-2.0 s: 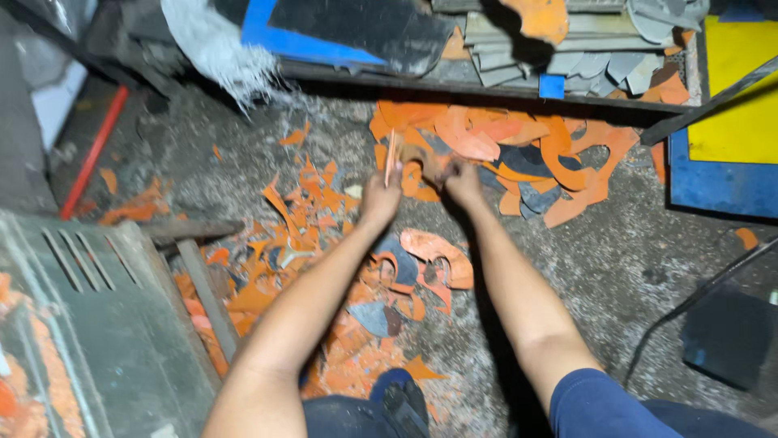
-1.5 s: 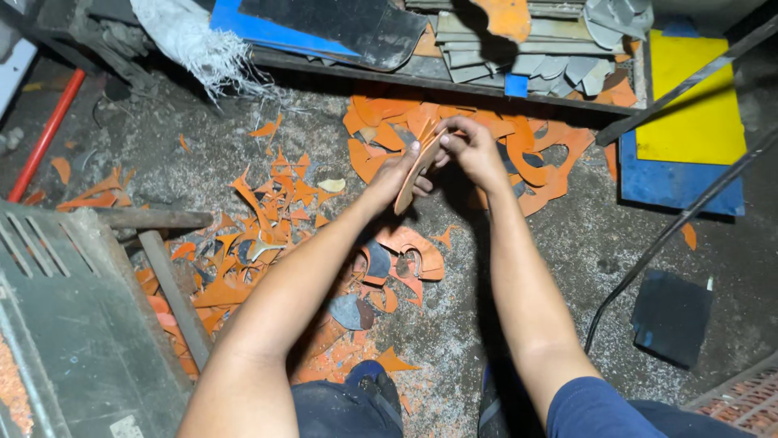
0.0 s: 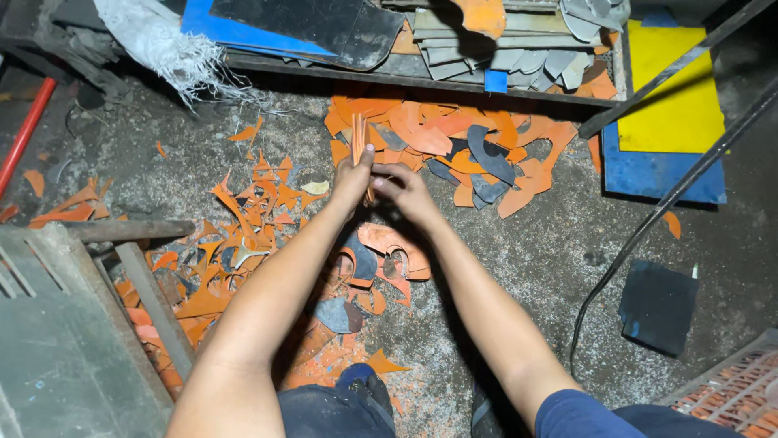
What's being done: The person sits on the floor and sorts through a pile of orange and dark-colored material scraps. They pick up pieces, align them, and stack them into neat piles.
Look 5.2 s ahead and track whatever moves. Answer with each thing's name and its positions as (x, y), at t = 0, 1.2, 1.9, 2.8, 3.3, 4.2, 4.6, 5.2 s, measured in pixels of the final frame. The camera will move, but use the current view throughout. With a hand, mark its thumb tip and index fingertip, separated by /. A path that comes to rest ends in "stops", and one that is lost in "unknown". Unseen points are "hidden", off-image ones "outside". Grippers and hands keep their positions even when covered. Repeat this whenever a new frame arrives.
stack of orange and gray curved cutouts: (361, 152) (400, 151) (435, 182) (410, 153) (398, 215) (407, 204) (408, 200) (387, 187)
dark gray curved cutout: (487, 155) (413, 181) hidden hidden hidden hidden hidden hidden
left hand: (370, 145)/(372, 161) (404, 176)/(384, 150) (444, 204)/(434, 208) (424, 164)/(431, 168) (406, 216)/(415, 223) (419, 216)/(416, 228) (419, 209)/(406, 217) (398, 199)/(385, 195)
right hand: (380, 182)/(378, 172) (431, 129)/(426, 135) (458, 193)/(478, 172) (425, 184)/(431, 163) (408, 272)/(412, 226) (459, 213)/(467, 207) (422, 242)/(421, 234) (408, 205)/(413, 202)

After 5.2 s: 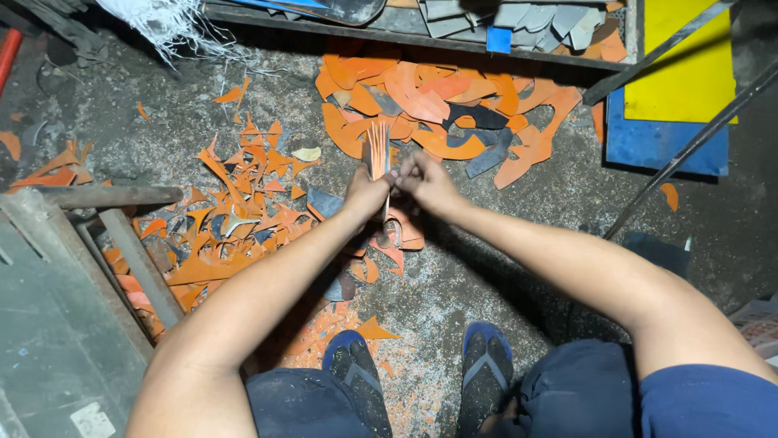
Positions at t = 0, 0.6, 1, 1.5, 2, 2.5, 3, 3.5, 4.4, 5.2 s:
stack of orange and gray curved cutouts: (381, 158) (385, 147) (380, 143) (393, 141) (413, 133) (423, 167) (413, 179) (413, 169) (432, 257) (424, 259)
orange crescent cutout: (451, 147) (446, 145) (399, 155) hidden hidden hidden hidden hidden hidden hidden
left hand: (392, 171)/(379, 167) (397, 170)/(388, 165) (393, 162)/(383, 152) (392, 187)/(375, 159) (411, 185)/(399, 148) (434, 185)/(434, 186) (418, 169)/(430, 185) (425, 200)/(404, 199) (414, 291)/(402, 265) (396, 278)/(394, 266)
right hand: (403, 177)/(408, 174) (455, 174)/(460, 165) (399, 175)/(396, 177) (401, 183)/(386, 182) (402, 119)/(394, 121) (414, 104)/(419, 115) (405, 118)/(410, 113) (414, 128)/(408, 127) (438, 258)/(430, 251) (495, 178)/(494, 170)

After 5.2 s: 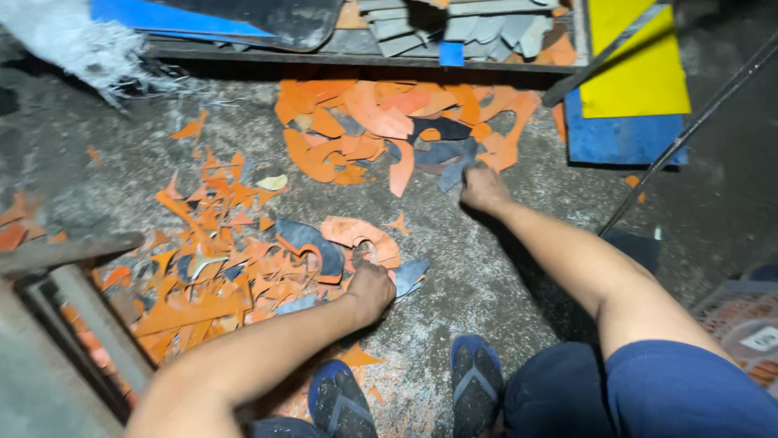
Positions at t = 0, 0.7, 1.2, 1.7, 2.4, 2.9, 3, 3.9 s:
stack of orange and gray curved cutouts: hidden (453, 176) (380, 160) (389, 171) (381, 159) (382, 174) (384, 170) (350, 163)
gray and brown curved cutout: (453, 174) (454, 175) (455, 176) (452, 196) (397, 158) (455, 203) (454, 201) hidden
left hand: (380, 300)/(378, 288) (425, 224)/(407, 207) (379, 178)/(381, 184) (387, 193)/(387, 197) (384, 177)/(381, 174) (390, 176)/(369, 201) (389, 173)/(372, 201) (347, 155)/(352, 178)
right hand: (470, 188)/(468, 179) (447, 166)/(451, 177) (471, 187)/(455, 153) (466, 232)/(472, 200) (396, 157)/(380, 172) (448, 225)/(463, 205) (459, 234)/(472, 211) (372, 187)/(362, 178)

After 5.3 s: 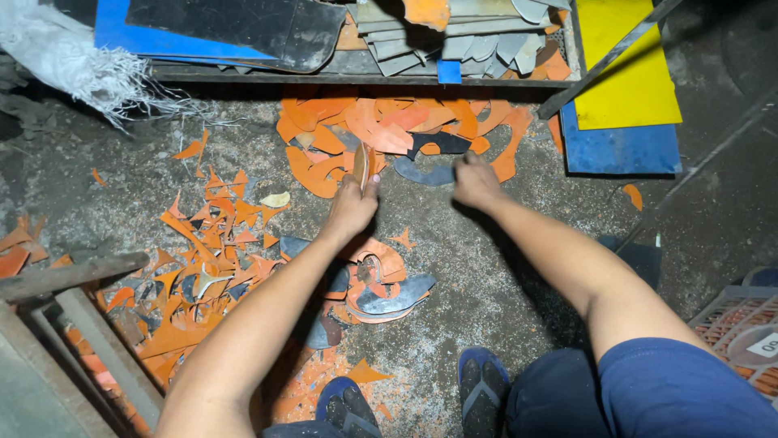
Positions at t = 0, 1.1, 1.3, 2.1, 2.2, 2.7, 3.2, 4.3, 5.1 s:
stack of orange and gray curved cutouts: (363, 168) (379, 167) (382, 166) (407, 189) (406, 186) (400, 174) (390, 172) (413, 162) (400, 172)
blue-gray leaf-shaped cutout: (425, 173) (388, 192) hidden hidden hidden hidden hidden hidden hidden
left hand: (378, 175)/(356, 184) (377, 184)/(370, 190) (378, 175)/(375, 187) (338, 194)/(321, 161) (336, 200)/(325, 169) (363, 166)/(351, 147) (394, 188)/(384, 184) (379, 182)/(373, 182) (319, 194)/(328, 171)
right hand: (460, 182)/(456, 164) (399, 174)/(395, 174) (396, 156)/(389, 159) (404, 193)/(403, 188) (403, 192)/(398, 185) (397, 165)/(393, 174) (389, 147)/(377, 150) (398, 157)/(402, 169) (393, 190)/(395, 181)

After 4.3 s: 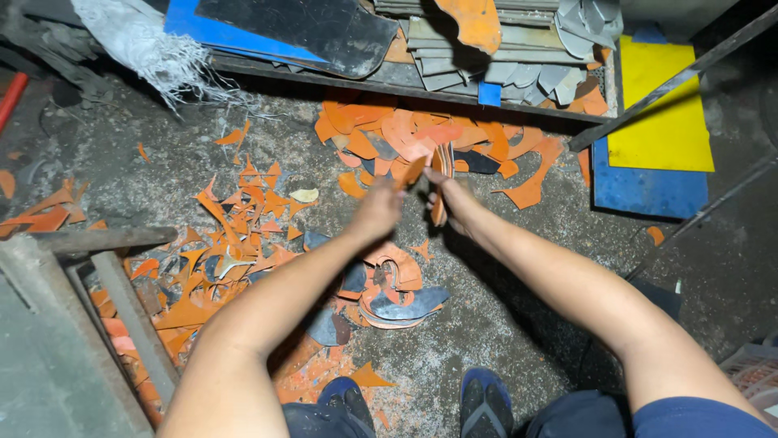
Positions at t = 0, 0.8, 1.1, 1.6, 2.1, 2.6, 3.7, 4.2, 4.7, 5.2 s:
stack of orange and gray curved cutouts: (441, 180) (426, 188) (438, 180) (433, 181) (437, 180) (451, 189) (395, 213) (375, 242) (385, 230) (384, 230)
small orange leaf-shaped cutout: hidden (379, 195) (373, 194) (418, 193) hidden hidden hidden hidden hidden hidden
salmon C-shaped cutout: (407, 137) (407, 137) (407, 137) (407, 137) (407, 137) (421, 152) hidden hidden hidden hidden
left hand: (405, 195)/(399, 195) (344, 201)/(356, 180) (349, 204)/(350, 195) (418, 203)/(418, 202) (412, 194)/(421, 184) (407, 170)/(416, 146) (391, 191)/(389, 205) (380, 181)/(370, 176) (398, 193)/(397, 199) (380, 172)/(382, 183)
right hand: (428, 174)/(429, 185) (418, 204)/(421, 196) (426, 197)/(429, 192) (419, 188)/(430, 177) (424, 189)/(427, 176) (438, 205)/(445, 194) (392, 234)/(394, 201) (378, 270)/(378, 227) (375, 252)/(374, 219) (376, 249)/(372, 238)

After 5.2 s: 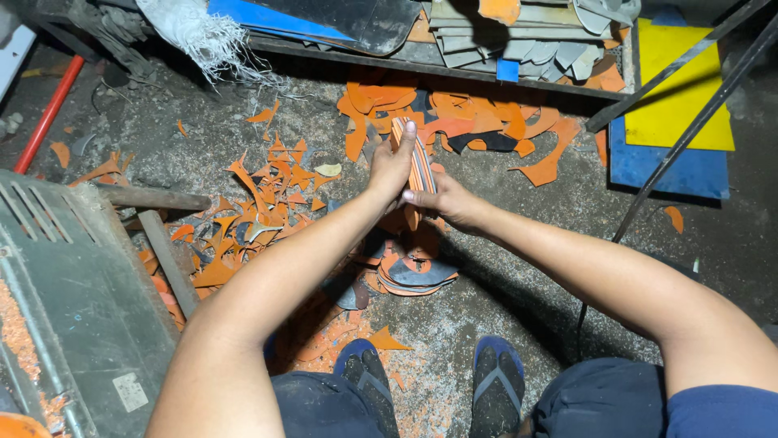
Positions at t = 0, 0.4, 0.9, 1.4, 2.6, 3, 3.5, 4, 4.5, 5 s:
stack of orange and gray curved cutouts: (415, 168) (407, 166) (413, 168) (414, 172) (461, 235) (463, 237) (457, 242) (468, 249) stops
orange angular scrap: hidden hidden hidden hidden hidden hidden (386, 129) (390, 136) (379, 124) (408, 158)
salmon-orange curved scrap: hidden hidden hidden hidden (415, 152) (415, 152) (417, 157) (439, 139) (440, 129) (423, 160)
left hand: (410, 124)/(411, 142) (407, 121)/(409, 138) (421, 121)/(422, 134) (410, 112)/(421, 131) (390, 186)/(385, 169) (410, 156)/(376, 134) (412, 167)/(382, 142) (410, 149)/(374, 129) (393, 138)/(367, 127) (407, 154)/(407, 161)
right hand: (405, 197)/(401, 191) (403, 213)/(400, 191) (411, 231)/(406, 205) (404, 211)/(402, 205) (481, 270)/(478, 241) (464, 229)/(469, 201) (470, 231)/(477, 213) (426, 167)/(456, 125) (429, 141)/(419, 140) (423, 169)/(423, 174)

